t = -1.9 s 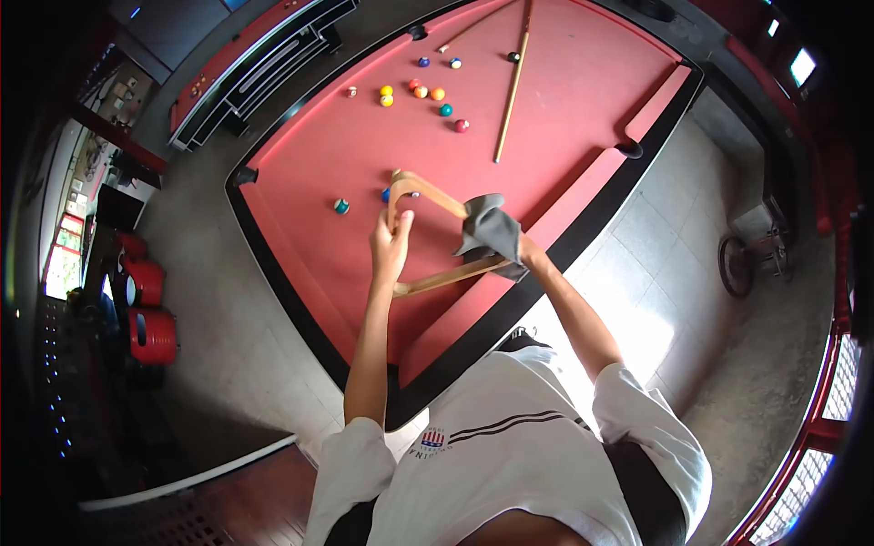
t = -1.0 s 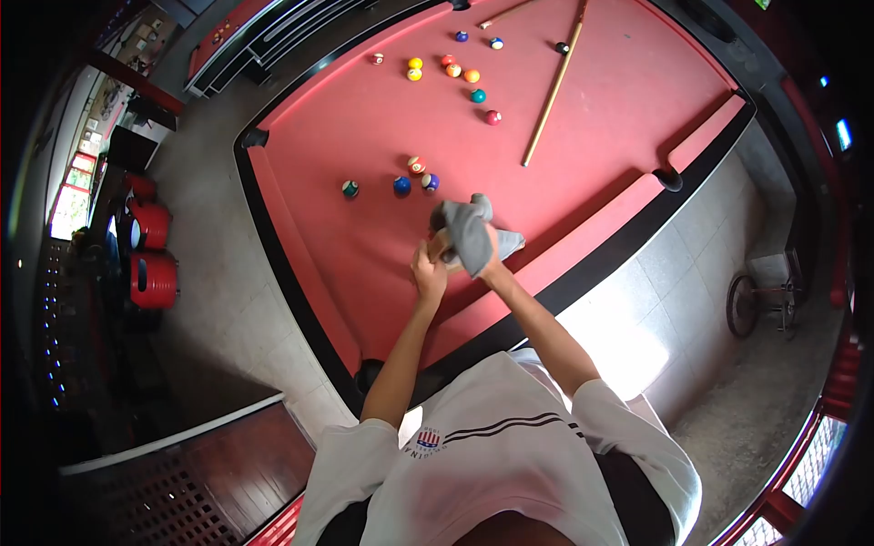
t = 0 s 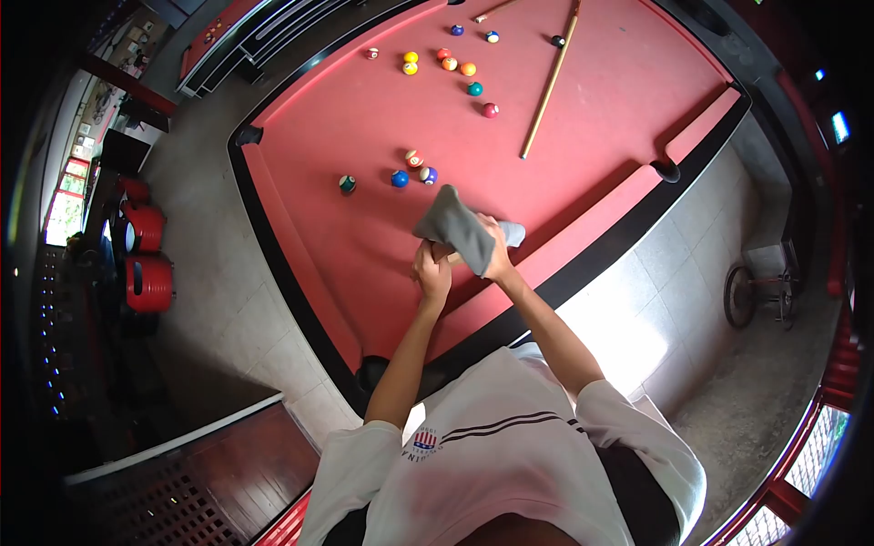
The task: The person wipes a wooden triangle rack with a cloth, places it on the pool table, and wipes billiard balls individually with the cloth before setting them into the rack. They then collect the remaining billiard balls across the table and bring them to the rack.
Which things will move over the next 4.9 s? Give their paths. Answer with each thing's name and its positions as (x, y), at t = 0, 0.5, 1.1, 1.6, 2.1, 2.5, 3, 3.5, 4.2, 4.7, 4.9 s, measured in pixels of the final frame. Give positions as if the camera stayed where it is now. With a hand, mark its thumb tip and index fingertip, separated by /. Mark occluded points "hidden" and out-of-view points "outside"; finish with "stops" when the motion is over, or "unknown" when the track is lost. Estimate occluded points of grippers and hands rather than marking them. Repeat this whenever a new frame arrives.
wooden triangle rack: (451, 251) (452, 250) (452, 249) (459, 243) (446, 252) (457, 245) (438, 248) (437, 272) (440, 256) (437, 234) (436, 234)
gray cloth: (459, 229) (459, 227) (459, 221) (488, 236) (452, 233) (483, 253) (492, 229) (450, 246) (475, 262) (470, 239) (463, 238)
left hand: (440, 244)/(436, 248) (439, 244)/(435, 250) (440, 244)/(434, 250) (437, 245)/(434, 245) (436, 249)/(431, 250) (423, 240)/(420, 253) (407, 247)/(408, 254) (437, 255)/(425, 235) (433, 247)/(425, 240) (425, 227)/(419, 224) (424, 229)/(419, 223)
right hand: (465, 242)/(459, 222) (466, 241)/(466, 223) (469, 238)/(469, 221) (497, 220)/(495, 210) (456, 243)/(455, 228) (501, 234)/(498, 228) (502, 219)/(489, 208) (439, 248)/(441, 241) (463, 257)/(463, 240) (465, 225)/(463, 217) (450, 229)/(450, 221)

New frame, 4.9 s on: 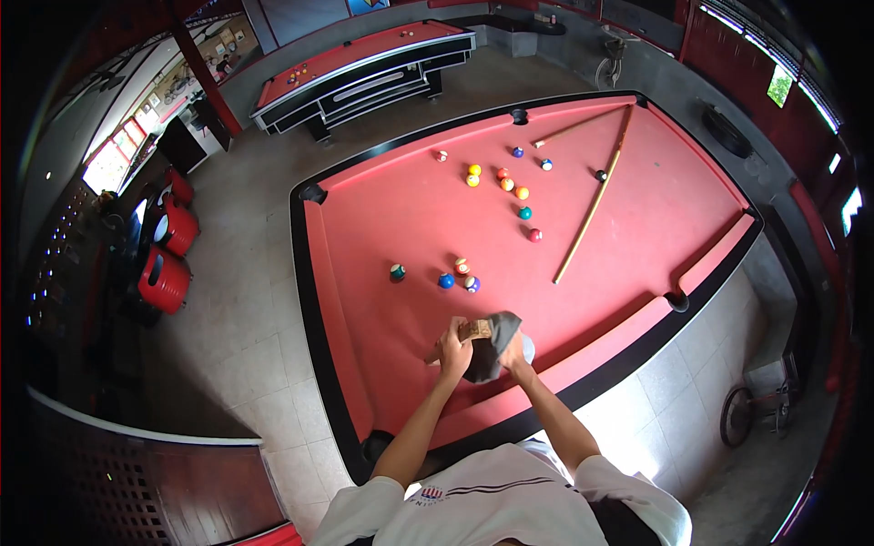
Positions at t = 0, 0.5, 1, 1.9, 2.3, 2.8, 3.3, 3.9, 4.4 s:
gray cloth: (496, 344) (500, 356) (499, 360) (489, 325) (497, 346) (491, 354) stops
right hand: (486, 334)/(488, 327) (499, 339)/(500, 328) (510, 342)/(507, 331) (491, 345)/(490, 323) (502, 348)/(499, 329) (511, 336)/(507, 327) (513, 334)/(509, 328) (499, 338)/(498, 331) (502, 342)/(502, 325)

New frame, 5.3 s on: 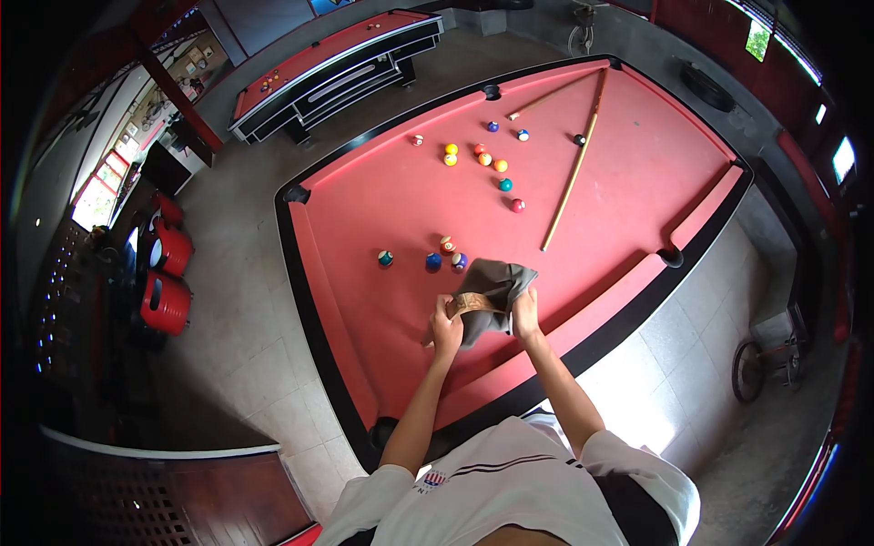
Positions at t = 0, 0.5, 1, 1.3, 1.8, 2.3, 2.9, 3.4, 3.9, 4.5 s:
gray cloth: (494, 293) (490, 302) (474, 300) (492, 312) (498, 320) (486, 314) (490, 320) (495, 325) (485, 315) (482, 318)
right hand: (515, 283)/(505, 290) (493, 299)/(497, 290) (478, 311)/(477, 288) (496, 311)/(496, 295) (509, 310)/(508, 296) (490, 312)/(488, 295) (497, 312)/(496, 295) (511, 313)/(513, 299) (497, 316)/(498, 296) (490, 325)/(495, 298)

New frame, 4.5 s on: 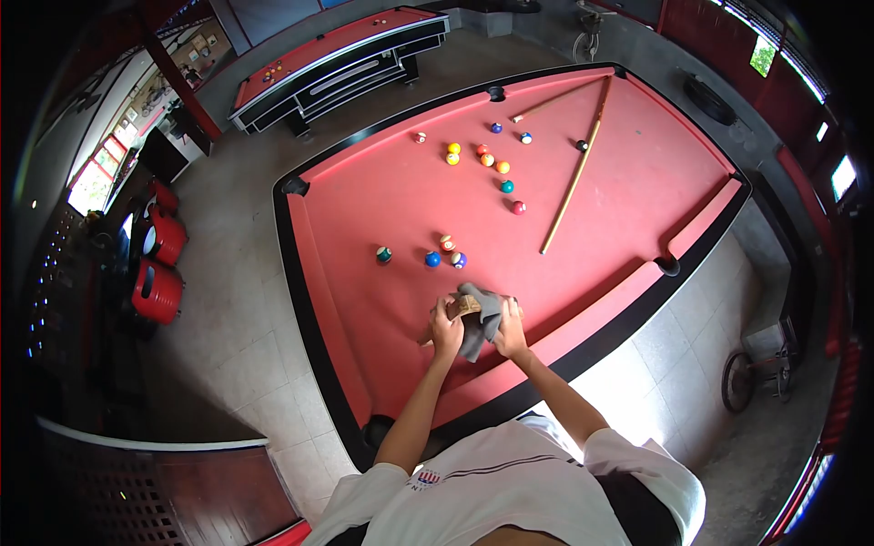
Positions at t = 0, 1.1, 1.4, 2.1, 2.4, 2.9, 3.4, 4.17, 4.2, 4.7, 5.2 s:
wooden triangle rack: (466, 313) (482, 323) (480, 325) (481, 325) (481, 327) (474, 328) (465, 324) (458, 330) (457, 330) (456, 330) (466, 323)
gray cloth: (481, 318) (469, 321) (467, 325) (453, 320) (454, 326) (470, 326) (485, 330) (475, 325) (474, 324) (472, 327) (489, 335)
left hand: (455, 308)/(449, 300) (463, 323)/(450, 302) (459, 321)/(446, 307) (450, 322)/(436, 313) (452, 327)/(439, 315) (447, 324)/(433, 312) (464, 322)/(458, 316) (461, 318)/(455, 318) stops
right hand: (489, 325)/(494, 299) (475, 329)/(473, 301) (466, 332)/(464, 304) (458, 312)/(458, 307) (476, 304)/(469, 305) (504, 303)/(497, 307) (501, 311)/(490, 307) (480, 309)/(469, 305) (483, 308)/(470, 305) (480, 307)/(468, 304) (499, 319)/(501, 302)

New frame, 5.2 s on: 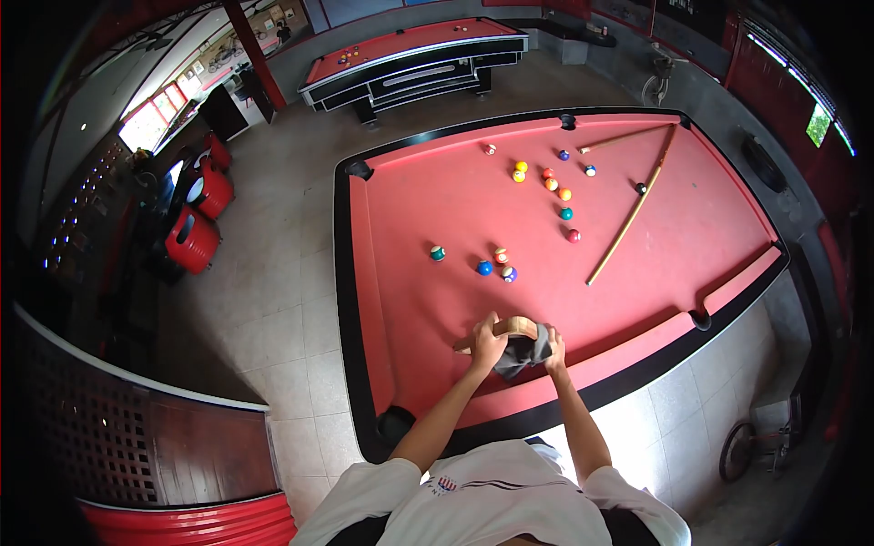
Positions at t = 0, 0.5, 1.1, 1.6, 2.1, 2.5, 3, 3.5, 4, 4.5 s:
wooden triangle rack: (509, 334) (506, 335) (502, 326) (493, 336) (495, 350) (501, 348) (494, 345) (496, 338) stops
gray cloth: (524, 351) (524, 351) (546, 326) (518, 337) (504, 340) (502, 339) (505, 344) (521, 347) (518, 346) (524, 340)
left hand: (504, 325)/(498, 324) (505, 324)/(497, 327) (475, 313)/(471, 323) (485, 331)/(473, 318) (490, 338)/(486, 330) (493, 337)/(488, 329) (492, 340)/(487, 328) (485, 335)/(483, 325) stops
right hand: (537, 338)/(543, 322) (533, 334)/(537, 322) (585, 297)/(566, 298) (538, 310)/(534, 314) (538, 327)/(532, 321) (527, 327)/(525, 317) (515, 305)/(514, 330) (542, 316)/(540, 334) (539, 319)/(536, 335) (558, 306)/(547, 319)

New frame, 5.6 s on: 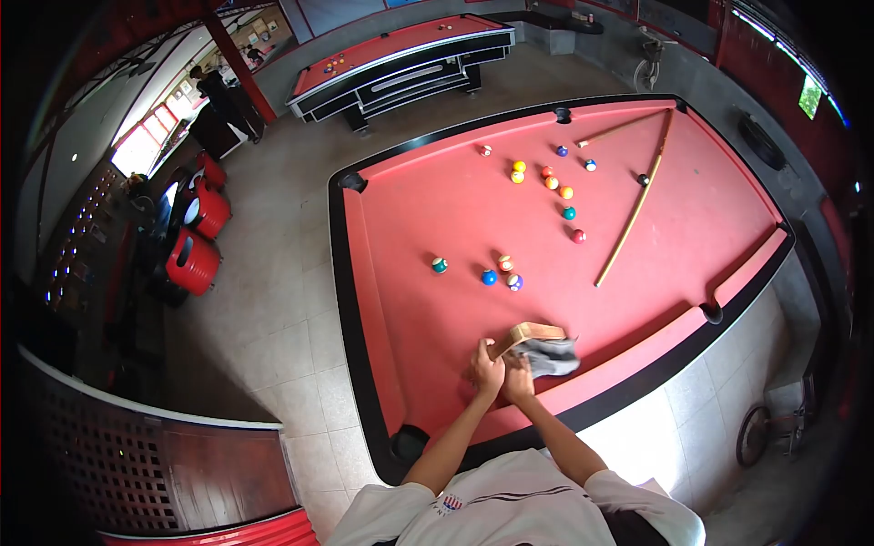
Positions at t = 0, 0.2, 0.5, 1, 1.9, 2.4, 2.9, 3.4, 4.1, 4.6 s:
gray cloth: (548, 358) (552, 359) (549, 362) (542, 361) (478, 373) (496, 368) (498, 364) (504, 360) (489, 381) (477, 382)
left hand: (495, 348)/(492, 342) (495, 352)/(493, 346) (496, 352)/(493, 344) (497, 352)/(493, 344) (499, 353)/(492, 336) (515, 350)/(481, 327) (489, 371)/(475, 356) (482, 373)/(477, 360) (478, 375)/(473, 356) (473, 381)/(470, 361)
right hand: (503, 370)/(501, 353) (504, 374)/(506, 353) (506, 372)/(510, 350) (513, 373)/(515, 353) (484, 373)/(481, 362) (505, 357)/(495, 351) (509, 353)/(501, 348) (516, 352)/(509, 349) (500, 371)/(492, 367) (481, 375)/(479, 367)

